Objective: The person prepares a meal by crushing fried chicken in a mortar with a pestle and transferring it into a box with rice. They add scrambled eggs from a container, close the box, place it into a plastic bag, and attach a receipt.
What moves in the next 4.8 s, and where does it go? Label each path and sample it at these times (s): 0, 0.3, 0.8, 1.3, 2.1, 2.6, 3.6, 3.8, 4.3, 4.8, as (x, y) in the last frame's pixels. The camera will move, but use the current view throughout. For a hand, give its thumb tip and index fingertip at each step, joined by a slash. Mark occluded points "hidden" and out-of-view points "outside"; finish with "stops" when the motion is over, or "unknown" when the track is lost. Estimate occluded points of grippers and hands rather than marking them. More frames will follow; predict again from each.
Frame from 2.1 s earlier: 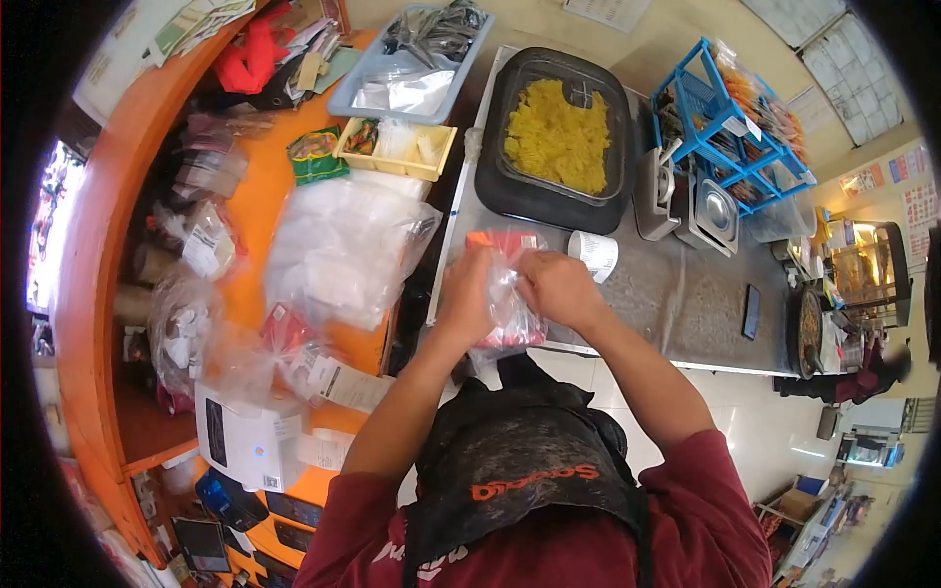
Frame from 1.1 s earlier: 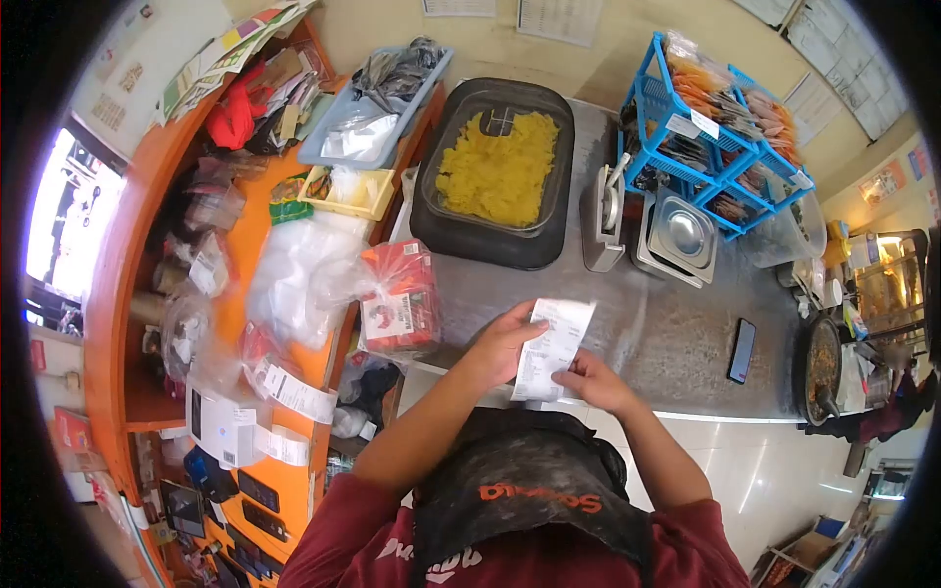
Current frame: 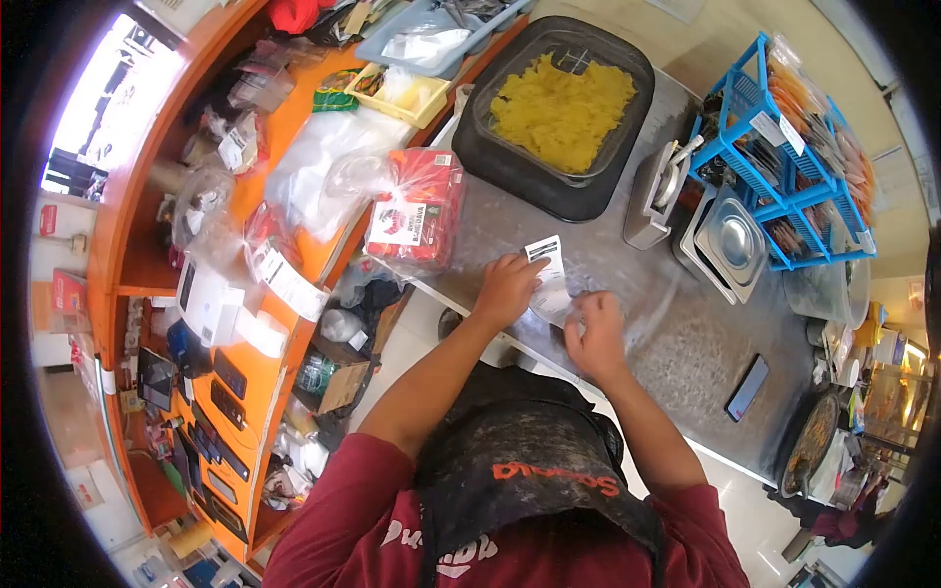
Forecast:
white order receipt with black header: (548, 279) (552, 299) (550, 299) (550, 307) (554, 309) (525, 303) (418, 296) (404, 286) stops
left hand: (536, 285)/(545, 265) (534, 284)/(540, 262) (539, 344)/(533, 283) (538, 344)/(532, 281) (557, 280)/(528, 258) (530, 277)/(523, 263) (416, 286)/(417, 287) (356, 311)/(347, 307) (267, 356)/(268, 346) (257, 365)/(255, 355)
right hand: (571, 321)/(579, 302) (568, 332)/(582, 307) (558, 353)/(559, 329) (566, 308)/(556, 292) (651, 228)/(679, 227) (658, 234)/(649, 233) (412, 245)/(423, 222) (425, 237)/(459, 210) (269, 334)/(255, 314) (260, 342)/(258, 323)

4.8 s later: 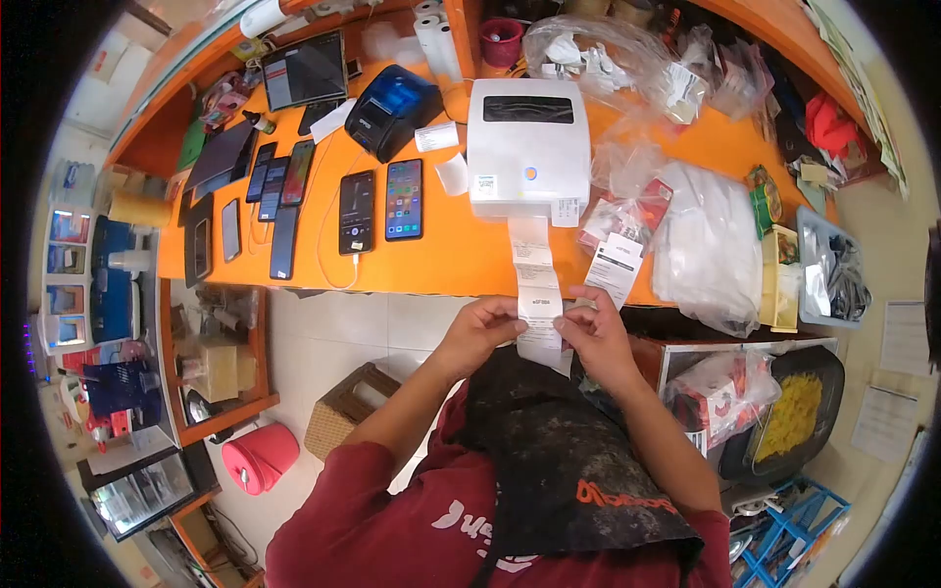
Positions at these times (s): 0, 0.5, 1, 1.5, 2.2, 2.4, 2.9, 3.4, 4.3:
long printed receipt strip: (540, 307) (541, 333) (525, 355) (518, 340) (515, 314) (513, 308) (503, 320) (496, 316) (498, 311)
left hand: (522, 328)/(530, 313) (524, 313)/(528, 296) (515, 369)/(521, 358) (508, 362)/(510, 349) (497, 330)/(507, 326) (498, 323)/(504, 322) (502, 308)/(498, 304) (496, 306)/(500, 303) (476, 303)/(473, 291)
right hand: (558, 323)/(570, 294) (561, 381)/(558, 345) (541, 408)/(550, 370) (555, 402)/(564, 384) (523, 332)/(541, 310) (518, 324)/(525, 306) (506, 312)/(507, 305) (506, 308)/(509, 301) (536, 300)/(532, 302)

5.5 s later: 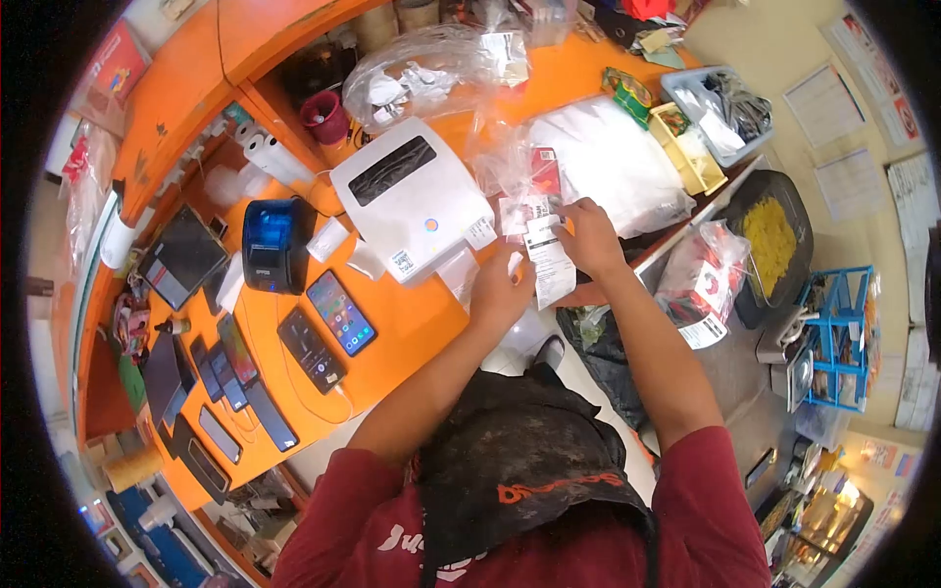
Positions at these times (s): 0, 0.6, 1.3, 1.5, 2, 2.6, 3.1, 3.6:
long printed receipt strip: (515, 266) (512, 235) (512, 229) (510, 236) (511, 243) (516, 249) stops
white order receipt with bold print: (550, 262) (552, 269) (558, 261) (559, 262) (557, 268) (561, 268) (563, 276) (564, 284)
left hand: (529, 267)/(518, 244) (528, 242)/(502, 217) (520, 235)/(502, 214) (521, 238)/(500, 219) (530, 233)/(500, 230) (535, 238)/(508, 239) stops
right hand: (561, 229)/(561, 211) (548, 227)/(529, 214) (541, 222)/(537, 218) (546, 226)/(547, 219) (550, 242)/(544, 224) (550, 241)/(543, 222) (552, 234)/(547, 207) (554, 240)/(550, 205)

